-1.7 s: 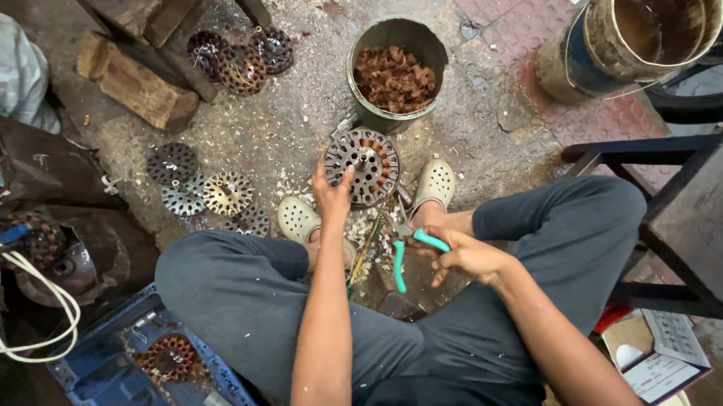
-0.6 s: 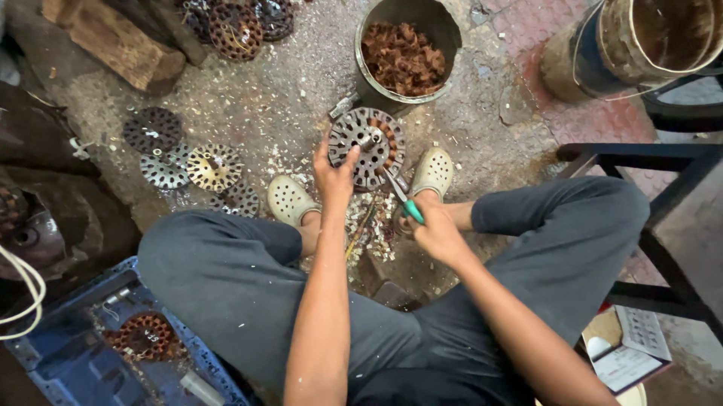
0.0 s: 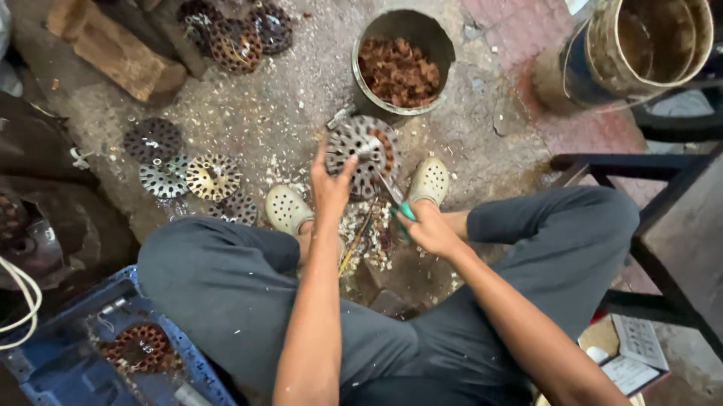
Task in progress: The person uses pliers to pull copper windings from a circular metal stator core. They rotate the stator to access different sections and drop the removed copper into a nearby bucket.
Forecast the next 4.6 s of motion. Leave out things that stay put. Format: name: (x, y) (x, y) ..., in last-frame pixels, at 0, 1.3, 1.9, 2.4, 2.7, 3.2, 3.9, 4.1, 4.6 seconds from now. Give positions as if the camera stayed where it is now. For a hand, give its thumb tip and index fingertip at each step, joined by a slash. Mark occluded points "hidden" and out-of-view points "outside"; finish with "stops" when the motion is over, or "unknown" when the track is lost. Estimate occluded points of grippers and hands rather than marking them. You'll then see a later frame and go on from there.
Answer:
teal-handled needle-nose pliers: (401, 204) (393, 208) (392, 206) (398, 199) (399, 199) (396, 199) (394, 207) (405, 212) (456, 72)
small clump of copper wire: hidden hidden hidden hidden hidden hidden (379, 172) (383, 179) (442, 33)
left hand: (356, 155)/(330, 130) (341, 133)/(316, 143) (342, 132)/(324, 135) (339, 132)/(323, 133) (338, 132)/(321, 135) (335, 130)/(316, 132) (336, 132)/(320, 135) (332, 133)/(316, 136) (339, 133)/(320, 136)
right hand: (397, 210)/(408, 214) (388, 228)/(397, 226) (384, 226)/(403, 203) (404, 219)/(412, 184) (411, 229)/(409, 218) (402, 214)/(384, 217) (391, 213)/(389, 236) (406, 232)/(399, 236) (463, 104)/(465, 60)

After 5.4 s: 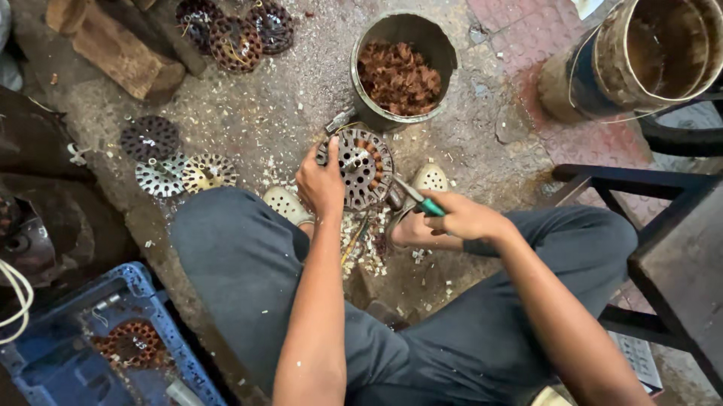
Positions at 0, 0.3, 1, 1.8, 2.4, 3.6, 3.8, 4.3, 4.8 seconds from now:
teal-handled needle-nose pliers: (423, 202) (411, 210) (403, 201) (397, 195) (402, 196) (415, 202) (412, 183) (401, 177) (407, 170)
left hand: (334, 139)/(320, 144) (335, 137)/(318, 139) (335, 139)/(319, 140) (336, 135)/(320, 137) (334, 134)/(319, 135) (353, 132)/(332, 128) stops
right hand: (424, 222)/(411, 194) (413, 231)/(401, 204) (394, 230)/(418, 208) (405, 222)/(406, 194) (413, 223)/(410, 188) (445, 224)/(422, 181) (447, 200)/(417, 161) (421, 174)/(407, 153) (424, 164)/(417, 154)

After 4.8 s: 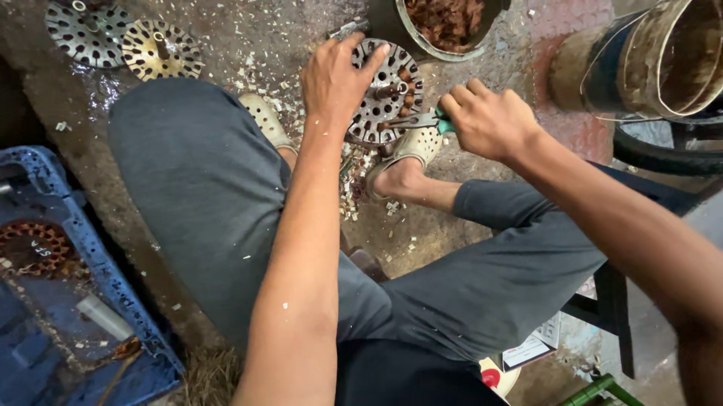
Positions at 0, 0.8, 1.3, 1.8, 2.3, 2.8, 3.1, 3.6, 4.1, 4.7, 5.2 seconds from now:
teal-handled needle-nose pliers: (434, 120) (409, 178) (406, 179) (370, 191) (391, 178) (382, 175) (376, 160) (380, 145) (380, 144) (406, 176) (408, 155)
round metal stator core with shaft and copper windings: (378, 90) (380, 97) (383, 103) (368, 132) (379, 97) (374, 96) (367, 100) (376, 94) (378, 96) (373, 96) (372, 93)
left hand: (385, 51)/(355, 37) (388, 54)/(357, 41) (387, 60)/(358, 45) (372, 88)/(348, 74) (383, 49)/(359, 36) (378, 52)/(349, 41) (373, 54)/(346, 41) (384, 43)/(356, 27) (375, 56)/(348, 42) (375, 49)/(349, 40) (375, 49)/(349, 38)
right hand: (456, 119)/(452, 105) (410, 197)/(399, 188) (400, 187)/(403, 199) (366, 199)/(374, 189) (389, 213)/(377, 190) (386, 204)/(376, 195) (379, 173)/(382, 155) (383, 186)/(385, 135) (379, 182)/(384, 126) (398, 189)/(400, 135) (400, 177)/(399, 128)

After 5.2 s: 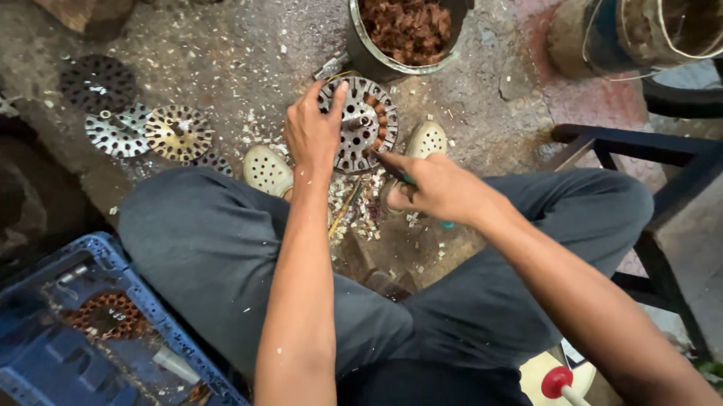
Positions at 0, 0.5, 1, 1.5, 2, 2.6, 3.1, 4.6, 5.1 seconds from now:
teal-handled needle-nose pliers: (399, 174) (403, 207) (434, 235) (450, 252) (435, 241) (438, 234) (407, 272) (412, 242) (387, 300)
round metal stator core with shaft and copper windings: (356, 124) (362, 129) (356, 125) (383, 133) (379, 138) (377, 144) (321, 142) (297, 110) (293, 108)
left hand: (344, 86)/(322, 82) (344, 89)/(324, 78) (354, 105)/(338, 106) (330, 106)/(354, 113) (309, 121)/(338, 119) (284, 124)/(316, 116) (247, 157)/(272, 128) (239, 152)/(228, 99) (293, 297)/(287, 276)
right hand: (396, 196)/(385, 150) (401, 219)/(399, 203) (434, 269)/(420, 241) (455, 296)/(455, 233) (431, 274)/(441, 208) (438, 253)/(449, 206) (397, 284)/(366, 303) (427, 272)/(430, 243) (393, 306)/(356, 337)

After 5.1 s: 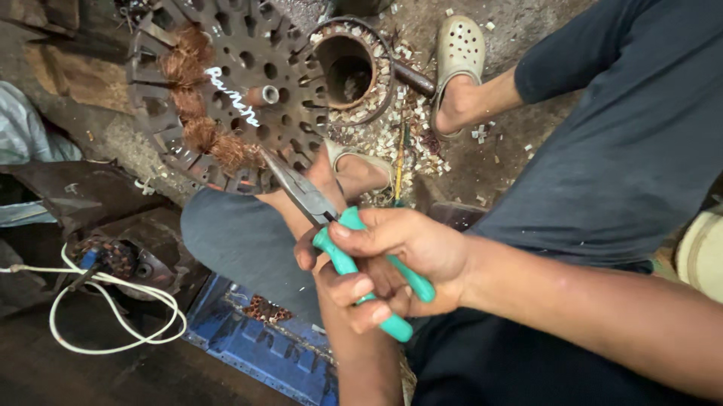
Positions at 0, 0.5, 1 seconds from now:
teal-handled needle-nose pliers: (332, 224) (341, 231) (431, 154)
round metal stator core with shaft and copper windings: (229, 94) (250, 94) (292, 71)
left hand: (322, 252)/(313, 236) (326, 248)/(327, 247) (233, 69)/(240, 57)
right hand: (336, 227)/(314, 267) (336, 255)/(323, 275) (425, 177)/(425, 171)

